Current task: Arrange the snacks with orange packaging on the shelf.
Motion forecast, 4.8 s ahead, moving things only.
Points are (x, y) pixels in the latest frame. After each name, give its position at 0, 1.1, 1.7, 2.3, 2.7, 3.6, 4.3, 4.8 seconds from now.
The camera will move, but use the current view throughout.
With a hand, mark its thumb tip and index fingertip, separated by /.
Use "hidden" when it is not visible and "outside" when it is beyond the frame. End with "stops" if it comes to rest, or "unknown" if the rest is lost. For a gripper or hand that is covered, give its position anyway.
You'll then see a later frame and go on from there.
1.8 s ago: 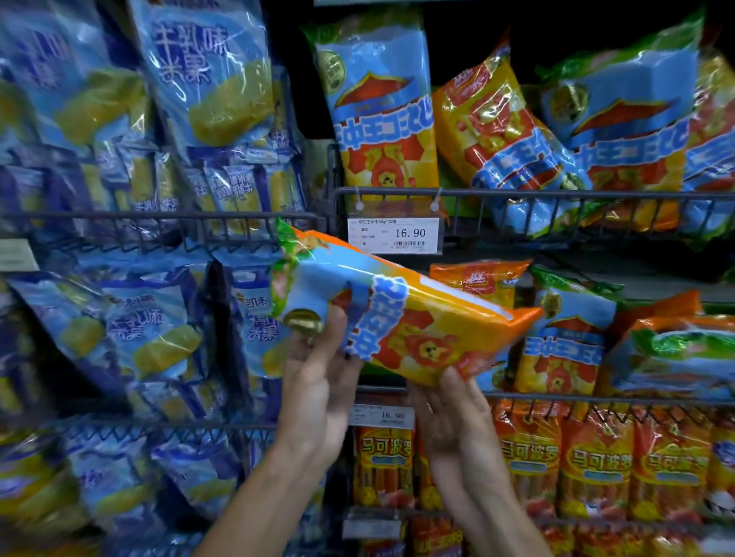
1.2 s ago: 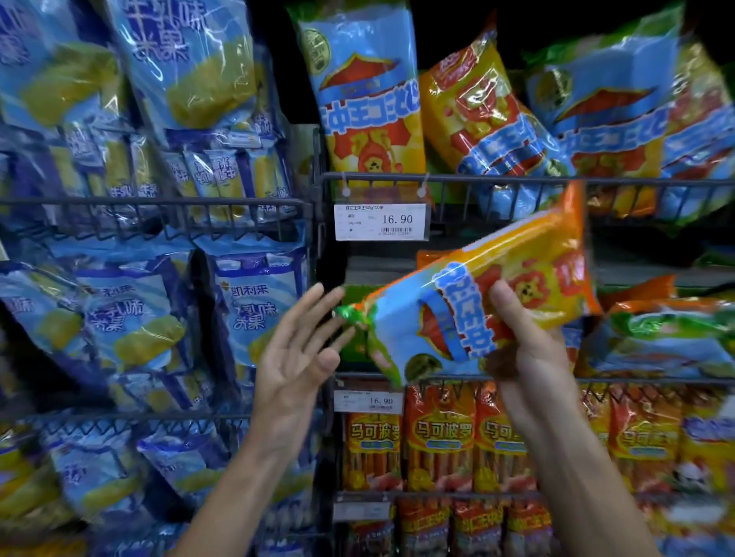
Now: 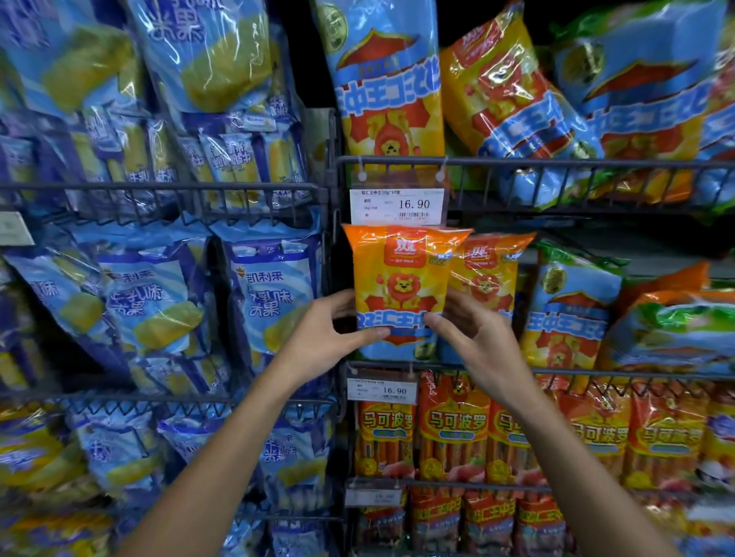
orange and blue lion sausage pack: (401, 296) (389, 299) (388, 299) (382, 296) stops
orange and blue lion sausage pack: (485, 296) (485, 296) (485, 296) (485, 296) (485, 295) (468, 297) stops
left hand: (390, 328)/(384, 300) (358, 305)/(360, 286) (357, 331)/(368, 283) (402, 332)/(406, 288) (425, 338)/(428, 287) (419, 337)/(419, 284) (443, 311)/(446, 263) (445, 305)/(443, 254)
right hand: (427, 321)/(427, 289) (414, 302)/(414, 321) (424, 332)/(436, 298) (490, 324)/(528, 275) (486, 319)/(533, 275) (486, 302)/(501, 272) (455, 318)/(478, 270) (492, 329)/(520, 284)

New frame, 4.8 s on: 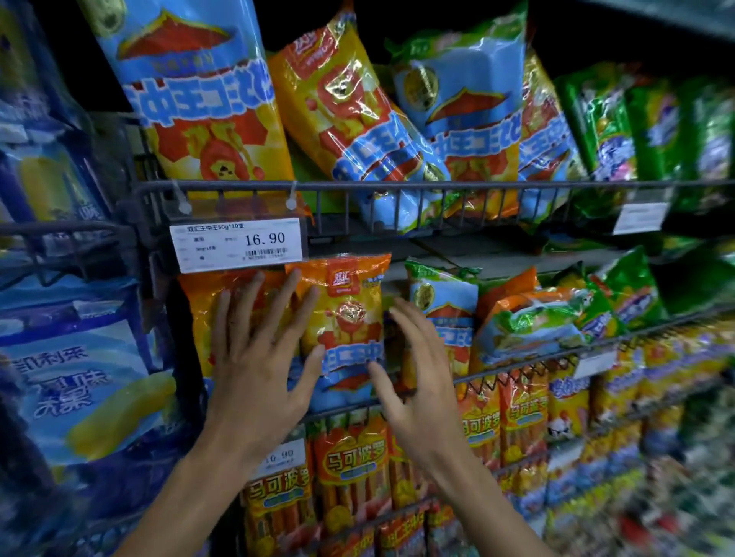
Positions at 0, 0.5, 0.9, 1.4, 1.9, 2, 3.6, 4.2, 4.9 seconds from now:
orange and blue lion sausage pack: (441, 325) (441, 325) (439, 329) (414, 324) (411, 326) (412, 326) (444, 341) (448, 335) (426, 321)
left hand: (321, 345)/(312, 287) (429, 341)/(402, 290) (420, 330)/(416, 294) (402, 331)/(389, 302) (415, 340)/(420, 295) (411, 336)/(413, 291) (370, 469)/(330, 380) (428, 386)/(420, 344) (380, 349)/(381, 307)
right hand: (374, 361)/(395, 308) (446, 389)/(477, 327) (469, 405)/(477, 331) (456, 332)/(451, 298) (440, 324)/(431, 311) (443, 325)/(432, 308) (528, 365)/(493, 352) (474, 346)/(465, 334) unknown

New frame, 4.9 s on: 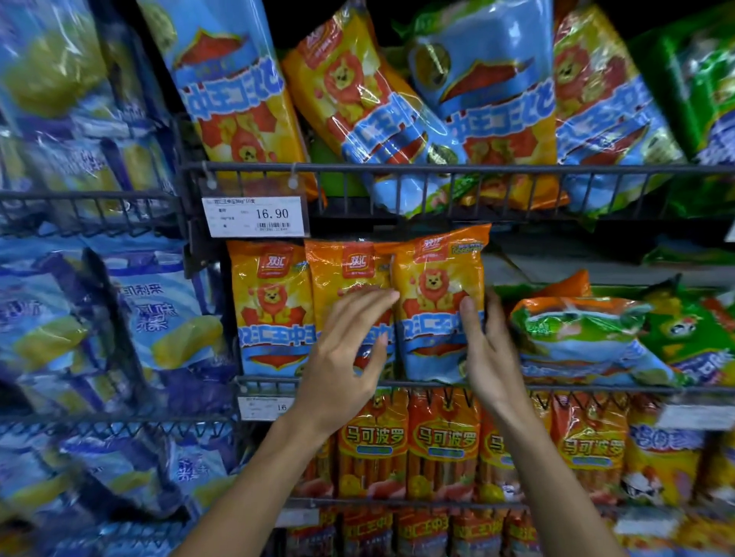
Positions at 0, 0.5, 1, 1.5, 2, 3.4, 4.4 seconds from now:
orange and blue lion sausage pack: (580, 341) (580, 341) (580, 341) (580, 341) (580, 341) (556, 335) (542, 307)
orange and blue lion sausage pack: (563, 287) (563, 287) (563, 287) (563, 287) (563, 287) (642, 310) (705, 312)
left hand: (385, 332)/(390, 291) (395, 343)/(410, 301) (415, 348)/(426, 310) (393, 331)/(390, 275) (392, 335)/(391, 274) (550, 366)/(510, 318) (515, 302)/(493, 284)

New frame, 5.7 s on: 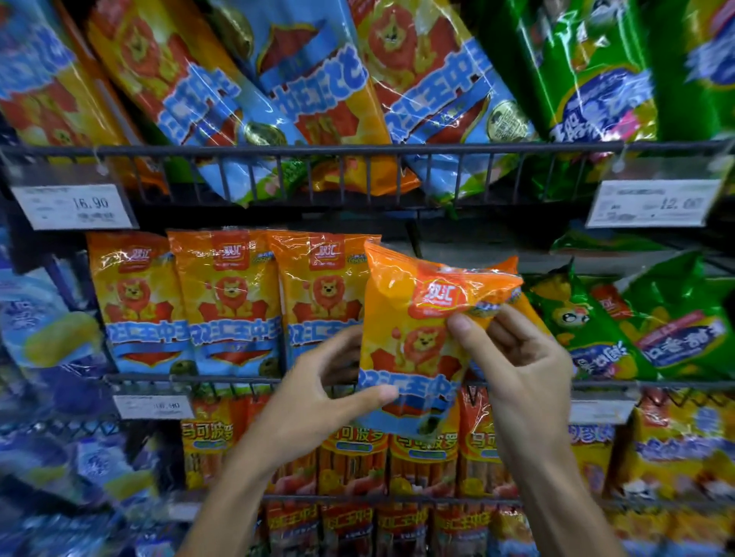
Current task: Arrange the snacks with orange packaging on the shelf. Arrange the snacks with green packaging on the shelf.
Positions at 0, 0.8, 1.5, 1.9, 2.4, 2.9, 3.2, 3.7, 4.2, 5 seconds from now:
orange and blue lion sausage pack: (425, 339) (386, 321) (372, 286) (421, 300) (415, 309) (419, 304) (406, 308) (413, 305) (419, 305) (425, 306)
left hand: (397, 388)/(389, 319) (385, 370)/(379, 344) (384, 330)/(367, 300) (421, 337)/(412, 304) (372, 358)/(369, 303) (381, 341)/(379, 287) (368, 339)/(364, 285) (399, 320)/(399, 266) (409, 334)/(411, 280) (415, 339)/(422, 294)
right hand: (449, 324)/(475, 318) (395, 348)/(403, 305) (462, 296)/(434, 279) (443, 320)/(444, 285) (437, 312)/(445, 331) (438, 322)/(452, 344) (424, 317)/(420, 313) (452, 292)/(426, 322) (455, 292)/(442, 315) (577, 376)/(613, 333)

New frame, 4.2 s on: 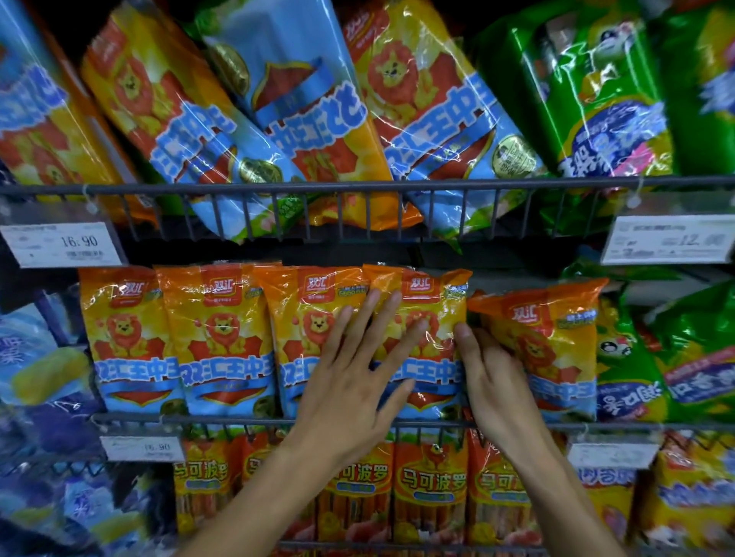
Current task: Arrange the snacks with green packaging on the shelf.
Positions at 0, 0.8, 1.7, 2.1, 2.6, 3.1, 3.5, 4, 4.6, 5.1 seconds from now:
orange and blue lion sausage pack: (423, 342) (401, 342) stops
orange and blue lion sausage pack: (543, 350) (543, 350) (596, 339) (527, 348) (526, 346) (528, 344) (525, 343) (520, 345) stops
green corn sausage pack: (624, 368) (624, 368) (624, 368) (624, 368) (640, 343) (643, 354) stops
left hand: (412, 371)/(414, 314) (419, 377)/(425, 330) (527, 410)/(538, 347) (518, 393)/(526, 334) (547, 381)/(555, 322) (537, 349)/(530, 285) (503, 359)/(500, 292) (487, 357)/(482, 289) (488, 385)/(497, 328) (469, 380)/(479, 330)
right hand: (460, 327)/(447, 350) (596, 423)/(634, 377) (606, 360)/(636, 353) (579, 373)/(555, 347) (623, 357)/(634, 327) (551, 390)/(567, 337) (543, 363)/(540, 385) (541, 370)/(549, 392) (563, 357)/(533, 358) (567, 376)/(537, 367)

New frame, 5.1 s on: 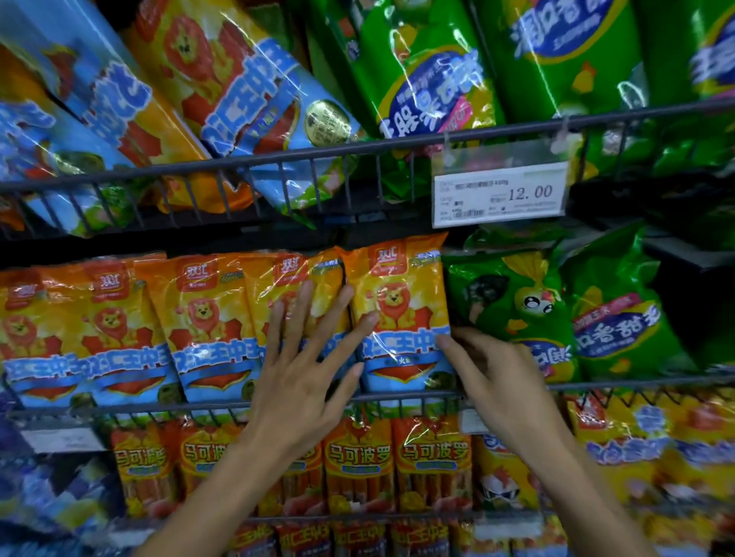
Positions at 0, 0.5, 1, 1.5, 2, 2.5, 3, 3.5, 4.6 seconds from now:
green corn sausage pack: (514, 318) (514, 318) (514, 318) (526, 310) (537, 311) (539, 328) (457, 300) (562, 318) (531, 358)
green corn sausage pack: (617, 314) (617, 314) (617, 314) (658, 283) (660, 293) stops
left hand: (359, 355)/(365, 305) (371, 368)/(369, 309) (503, 407)/(513, 342) (548, 380)/(547, 316) (540, 354)/(541, 302) (555, 336)/(485, 287) (429, 321)/(409, 290) (533, 411)/(468, 366) (545, 388)/(500, 344)
right hand: (441, 344)/(431, 337) (449, 364)/(450, 347) (674, 339)/(721, 289) (722, 297)/(699, 279) (679, 372)/(703, 321) (598, 361)/(625, 303) (582, 408)/(638, 319) (668, 358)/(627, 347) (569, 385)/(544, 332)

